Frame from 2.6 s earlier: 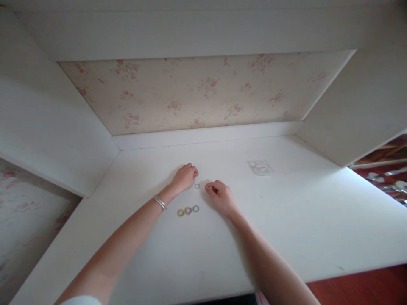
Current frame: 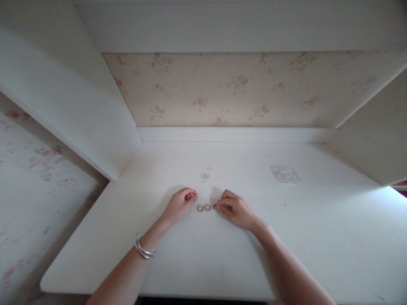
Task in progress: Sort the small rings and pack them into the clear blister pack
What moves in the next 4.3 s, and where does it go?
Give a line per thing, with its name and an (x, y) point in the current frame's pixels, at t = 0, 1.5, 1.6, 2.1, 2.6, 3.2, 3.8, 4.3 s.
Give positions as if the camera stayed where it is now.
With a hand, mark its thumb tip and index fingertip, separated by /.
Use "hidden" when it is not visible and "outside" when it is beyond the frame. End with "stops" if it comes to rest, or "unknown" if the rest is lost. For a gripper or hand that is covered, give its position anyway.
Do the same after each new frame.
small purple-grey ring: hidden (206, 176) (206, 176) (204, 178) (202, 179) (207, 183) (218, 206) (218, 206)
left hand: (197, 195)/(197, 198) (207, 176)/(207, 178) (206, 177)/(207, 178) (203, 178)/(203, 179) (204, 178)/(203, 179) (208, 183)/(207, 188) (218, 208)/(219, 209) (208, 200)/(209, 202)
right hand: (220, 206)/(217, 210) (224, 193)/(221, 195) stops

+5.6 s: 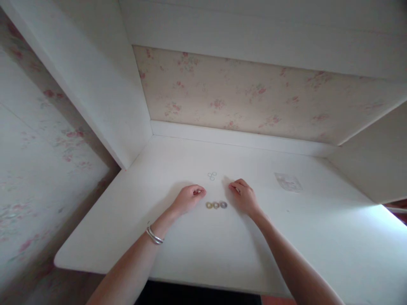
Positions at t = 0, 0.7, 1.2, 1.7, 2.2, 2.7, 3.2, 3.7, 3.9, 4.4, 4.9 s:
small pink ring: (229, 185) (216, 205) (216, 206) (216, 205) hidden hidden hidden hidden hidden hidden hidden
small green ring: (212, 178) (212, 178) (212, 178) (212, 178) (214, 179) (229, 195) (232, 204) stops
small green ring: (210, 175) (210, 175) (210, 175) (210, 175) (210, 175) (210, 175) (210, 175) (211, 174) (211, 175) (233, 203) (236, 208)
left hand: (206, 192)/(207, 193) (206, 192)/(207, 193) (206, 193)/(207, 193) (206, 192)/(207, 193) (205, 192)/(206, 193) (206, 192)/(207, 194) (206, 191)/(205, 193) (214, 178)/(212, 176) (213, 176)/(212, 178) (235, 198)/(233, 200) (229, 190)/(228, 194)
right hand: (231, 187)/(228, 189) (220, 208)/(216, 207) (219, 210)/(216, 208) (222, 189)/(219, 188) (215, 181)/(214, 183) (232, 195)/(229, 196) (238, 204)/(235, 206) (251, 197)/(245, 198) (253, 196)/(247, 196) stops

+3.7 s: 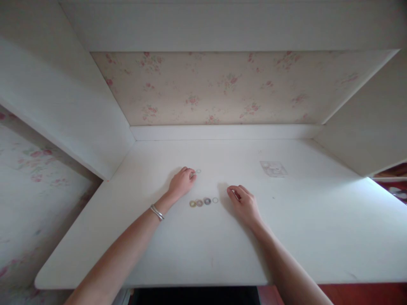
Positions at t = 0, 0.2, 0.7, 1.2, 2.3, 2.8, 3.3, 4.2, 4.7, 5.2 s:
small green ring: (195, 173) (195, 174) (215, 198) (216, 204) (212, 200) (213, 200) (213, 200) hidden hidden hidden
small green ring: (198, 171) (198, 171) (198, 171) (198, 171) (198, 171) (198, 171) (206, 178) (213, 200) stops
left hand: (195, 176)/(195, 174) (195, 175)/(196, 176) (215, 194)/(214, 196) (208, 187)/(209, 190) (183, 191)/(186, 193) stops
right hand: (231, 190)/(227, 192) (233, 189)/(229, 189) (233, 188)/(229, 186) (233, 189)/(228, 187) (214, 196)/(211, 199) (207, 182)/(204, 177) (206, 178)/(206, 181) (217, 199)/(215, 202) (253, 174)/(258, 169) (270, 172)/(281, 166)

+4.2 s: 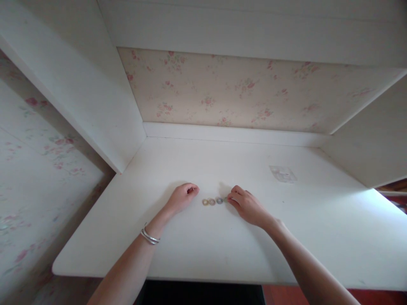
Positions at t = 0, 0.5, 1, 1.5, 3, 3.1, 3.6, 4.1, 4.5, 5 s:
clear blister pack tray: (282, 174) (282, 174) (282, 174) (239, 172) (216, 175) (214, 174) stops
clear plastic lid: (282, 172) (282, 172) (282, 172) (239, 170) (219, 172) (227, 171) (252, 174) (256, 176) (259, 177) (259, 177)
left hand: (198, 189)/(199, 191) (198, 189)/(199, 191) (198, 189)/(199, 191) (206, 186)/(202, 178) (219, 185)/(211, 166) (218, 185)/(210, 166) (214, 184)/(209, 167) (212, 185)/(207, 166) (207, 186)/(204, 172) (210, 206)/(210, 205)
right hand: (231, 199)/(229, 202) (266, 177)/(269, 172) (280, 176)/(291, 172) (239, 173)/(244, 168) (228, 174)/(223, 173) (238, 170)/(231, 172) (264, 172)/(259, 175) (268, 177)/(264, 180) (269, 174)/(264, 173) (241, 176)/(237, 178)

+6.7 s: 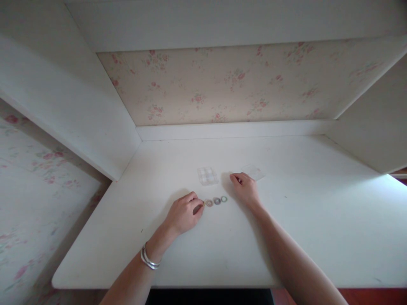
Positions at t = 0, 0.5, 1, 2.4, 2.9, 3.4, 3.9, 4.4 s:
small yellow ring: (203, 203) (203, 203) (201, 179) hidden hidden hidden hidden hidden
small yellow ring: hidden hidden hidden (199, 204) (204, 182) (205, 170) (203, 173) hidden
small yellow ring: hidden hidden hidden hidden (200, 205) (200, 205) (197, 197) (200, 174)
left hand: (203, 206)/(205, 207) (201, 202)/(203, 204) (201, 179)/(201, 181) (189, 191)/(191, 192) (197, 205)/(200, 207) (198, 206)/(201, 210) (196, 197)/(198, 200) (199, 176)/(200, 176)
right hand: (233, 176)/(230, 178) (233, 176)/(229, 178) (233, 176)/(229, 179) (202, 206)/(204, 210) (207, 181)/(205, 182) (208, 168)/(206, 170) (212, 192)/(210, 193) (203, 208)/(204, 210)

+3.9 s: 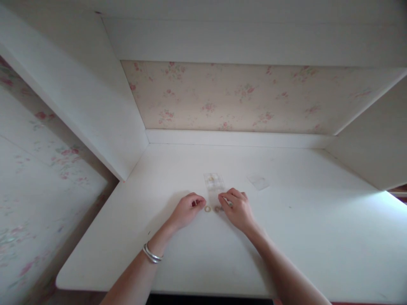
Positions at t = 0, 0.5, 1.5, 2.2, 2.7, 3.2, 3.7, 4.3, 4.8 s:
small yellow ring: (205, 202) (209, 179) (212, 178) hidden hidden hidden hidden hidden hidden
small yellow ring: (207, 208) (209, 209) (218, 192) (221, 178) (212, 179) hidden hidden hidden hidden
small yellow ring: hidden hidden (210, 209) (210, 209) (207, 199) (216, 177) (216, 181) stops
small pink ring: hidden hidden hidden hidden (218, 208) (218, 208) (218, 208) (215, 210) (221, 197)
left hand: (206, 202)/(207, 204) (209, 180)/(208, 181) (209, 207)/(210, 209) (209, 212)/(210, 213) (209, 202)/(208, 204) (217, 177)/(217, 179) (210, 193)/(211, 195) (209, 202)/(211, 204) (212, 204)/(214, 207)
right hand: (221, 197)/(218, 198) (211, 213)/(212, 215) (220, 193)/(216, 193) (223, 179)/(220, 180) (228, 191)/(223, 188) (232, 192)/(227, 192) (225, 203)/(222, 203) (220, 212)/(216, 214) (224, 198)/(220, 199)

